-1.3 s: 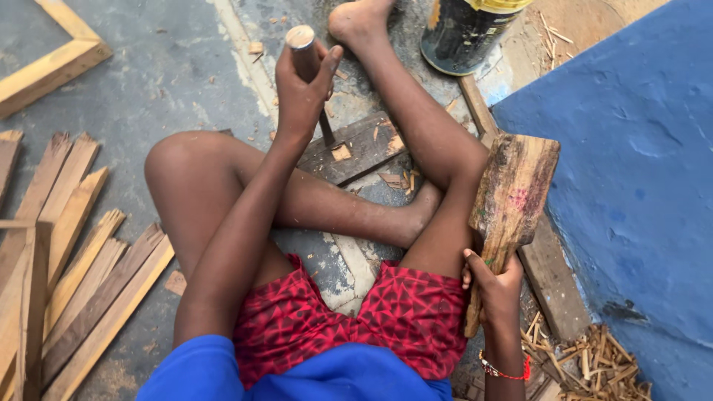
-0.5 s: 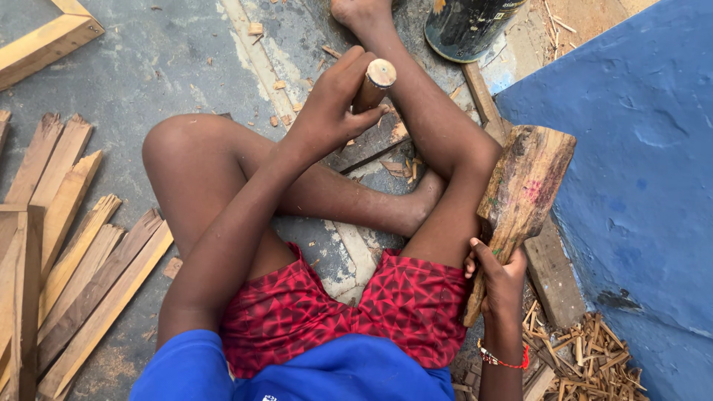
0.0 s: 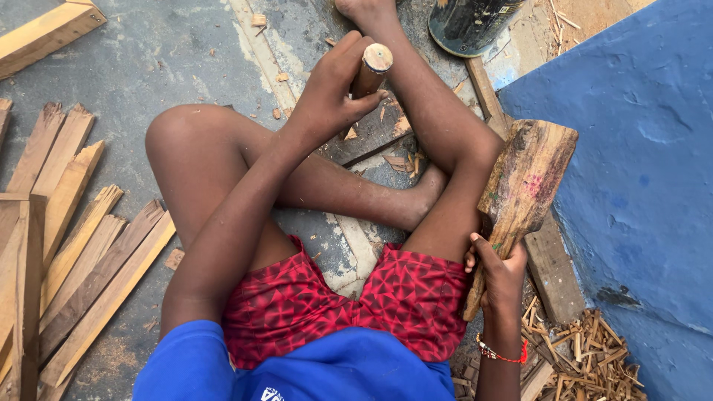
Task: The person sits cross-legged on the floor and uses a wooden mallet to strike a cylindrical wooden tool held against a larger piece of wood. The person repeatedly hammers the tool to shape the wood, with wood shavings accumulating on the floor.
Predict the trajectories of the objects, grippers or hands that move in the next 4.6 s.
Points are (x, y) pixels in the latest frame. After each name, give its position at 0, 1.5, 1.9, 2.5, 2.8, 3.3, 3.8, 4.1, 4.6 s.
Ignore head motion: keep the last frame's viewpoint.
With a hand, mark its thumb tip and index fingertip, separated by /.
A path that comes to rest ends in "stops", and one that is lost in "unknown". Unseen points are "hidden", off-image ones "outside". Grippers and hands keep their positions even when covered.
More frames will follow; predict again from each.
wooden mallet: (524, 192) (510, 172) (459, 185) (467, 179) (471, 180) (472, 178) (472, 177) (478, 179) (471, 176)
chisel with a round wooden handle: (367, 81) (319, 26) (343, 61) (387, 77) (390, 84) (349, 52) (408, 85) (423, 97) (424, 77)
left hand: (386, 96)/(378, 55) (320, 11)/outside (368, 63)/(351, 29) (403, 89)/(394, 47) (408, 93)/(401, 54) (359, 58)/(359, 25) (419, 95)/(421, 59) (427, 107)/(444, 64) (426, 92)/(439, 40)
right hand: (475, 236)/(487, 231) (464, 232)/(475, 231) (437, 239)/(448, 229) stops

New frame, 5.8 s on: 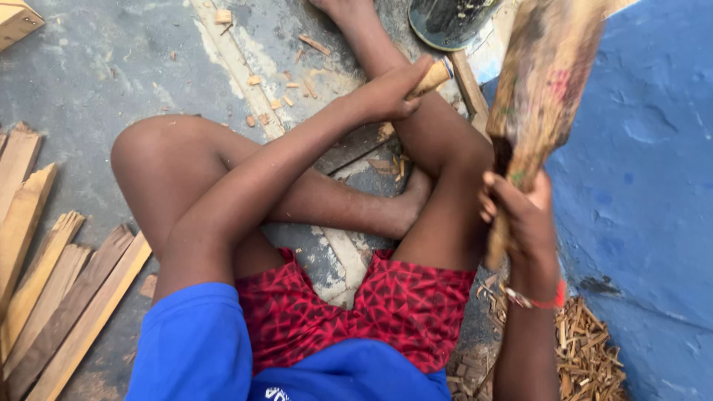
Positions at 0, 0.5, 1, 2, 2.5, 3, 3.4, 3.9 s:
wooden mallet: (540, 100) (471, 163) (441, 160) (447, 158) (443, 156) stops
chisel with a round wooden handle: (414, 86) (326, 38) (281, 106) (306, 83) (309, 34) (340, 66) (355, 78) (348, 89)
left hand: (414, 102)/(427, 73) (366, 27)/(377, 7) (305, 126)/(318, 116) (331, 87)/(337, 72) (353, 26)/(331, 43) (376, 62)/(369, 60) (393, 87)/(373, 89) (388, 94)/(364, 100)
right hand: (485, 179)/(499, 166) (449, 231)/(452, 224) (427, 222)/(430, 204) (429, 222)/(432, 204) (423, 219)/(429, 203) (419, 219)/(424, 203) stops

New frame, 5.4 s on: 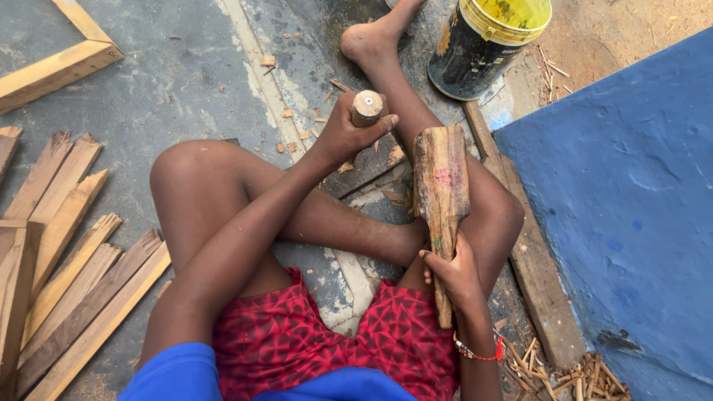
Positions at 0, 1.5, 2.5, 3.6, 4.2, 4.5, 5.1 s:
wooden mallet: (442, 194) (560, 106) (472, 154) (624, 148) (629, 146) (583, 128) (541, 151)
chisel with a round wooden handle: (361, 120) (387, 111) (396, 110) (408, 117) (407, 114) (408, 107) (416, 118)
left hand: (395, 118)/(376, 127) (412, 116)/(399, 121) (418, 118)/(408, 115) (421, 128)/(416, 122) (421, 124)/(418, 119) (422, 122)/(420, 114) (425, 126)/(422, 119)
right hand: (422, 252)/(430, 230) (494, 215)/(507, 213) (456, 213)/(462, 201) (527, 187)/(526, 194) (544, 191)/(538, 205) (553, 226)/(533, 212) (540, 221)/(522, 209)

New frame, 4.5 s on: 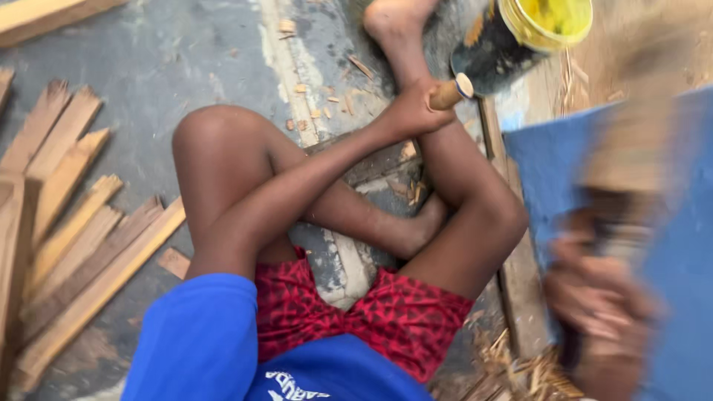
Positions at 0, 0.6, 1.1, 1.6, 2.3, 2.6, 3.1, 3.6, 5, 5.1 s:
wooden mallet: (629, 162) (580, 177) (510, 139) (588, 157) (479, 123) (506, 142) (554, 175) (541, 236) (521, 224) (522, 224)
chisel with a round wooden handle: (438, 100) (445, 113) (442, 101) (439, 109) (437, 105) (436, 103) (436, 107) (430, 101) (455, 91) (406, 96)
left hand: (451, 119)/(449, 109) (453, 123)/(451, 115) (452, 114)/(450, 107) (453, 125)/(447, 121) (452, 121)/(452, 114) (444, 116)/(439, 113) (442, 120)/(436, 117) (445, 115)/(439, 105) (483, 91)/(465, 88) (447, 84)/(424, 92)
right hand: (579, 254)/(559, 235) (567, 247)/(550, 231) (503, 260)/(492, 243) (520, 227)/(504, 208) (475, 239)/(467, 225) (676, 258)/(684, 242) (537, 257)/(536, 259) (492, 266)/(500, 260) (470, 264)/(474, 257) (472, 263)/(476, 255)

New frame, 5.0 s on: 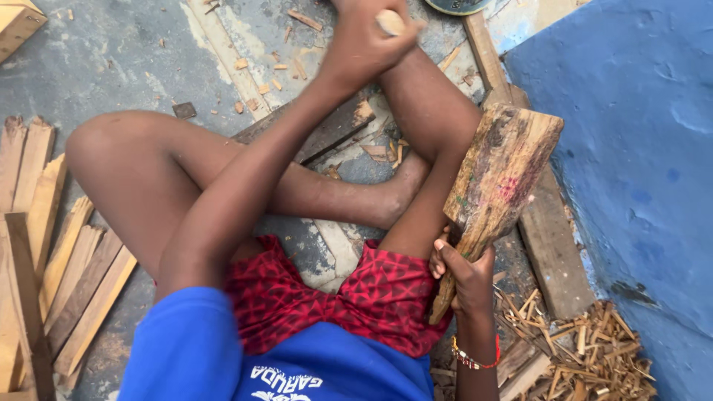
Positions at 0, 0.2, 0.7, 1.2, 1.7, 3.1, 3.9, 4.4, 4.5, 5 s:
wooden mallet: (499, 187) (500, 188) (493, 190) (482, 186) (470, 183) (681, 183) (441, 104) (436, 94) (537, 122) (489, 147)
chisel with a round wooden handle: (381, 36) (299, 65) (297, 68) (295, 71) (294, 74) (341, 64) (368, 48) (366, 40) (368, 47) (377, 71)
left hand: (417, 26)/(395, 28) (347, 36)/(324, 53) unknown
right hand: (439, 243)/(446, 233) (441, 241)/(448, 230) (435, 243)/(444, 232) (427, 238)/(443, 229) (420, 238)/(438, 225) (497, 189)/(544, 138) (438, 212)/(435, 191) (440, 187)/(430, 179) (518, 203)/(499, 203) (496, 218)/(462, 200)

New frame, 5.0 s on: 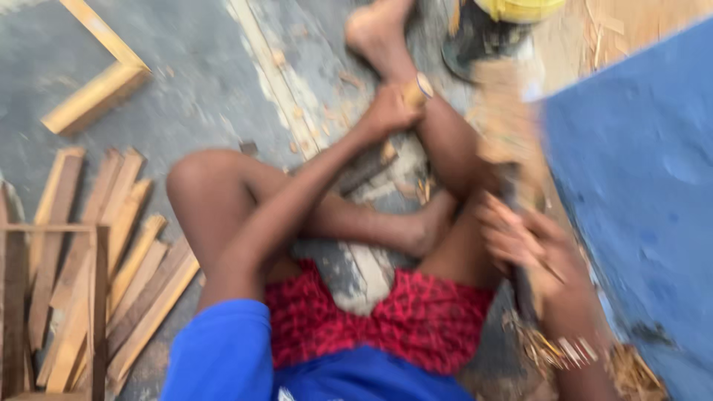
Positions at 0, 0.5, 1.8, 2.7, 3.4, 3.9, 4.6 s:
wooden mallet: (513, 150) (457, 105) (507, 231) (498, 216) (499, 216) (617, 79) (602, 17)
chisel with a round wooden handle: (410, 98) (389, 48) (430, 80) (416, 68) (448, 99) (426, 56) (437, 72)
left hand: (420, 77)/(415, 71) (412, 75)/(411, 52) (446, 88)/(441, 84) (430, 73)/(427, 68) (455, 99)/(463, 82) (439, 62)/(442, 46) (445, 77)/(451, 62)
right hand: (523, 210)/(491, 199) (462, 203)/(456, 191) (464, 264)/(470, 258) (456, 253)/(461, 251) (459, 254)/(463, 252) (540, 150)/(547, 135) (553, 84)/(566, 57)

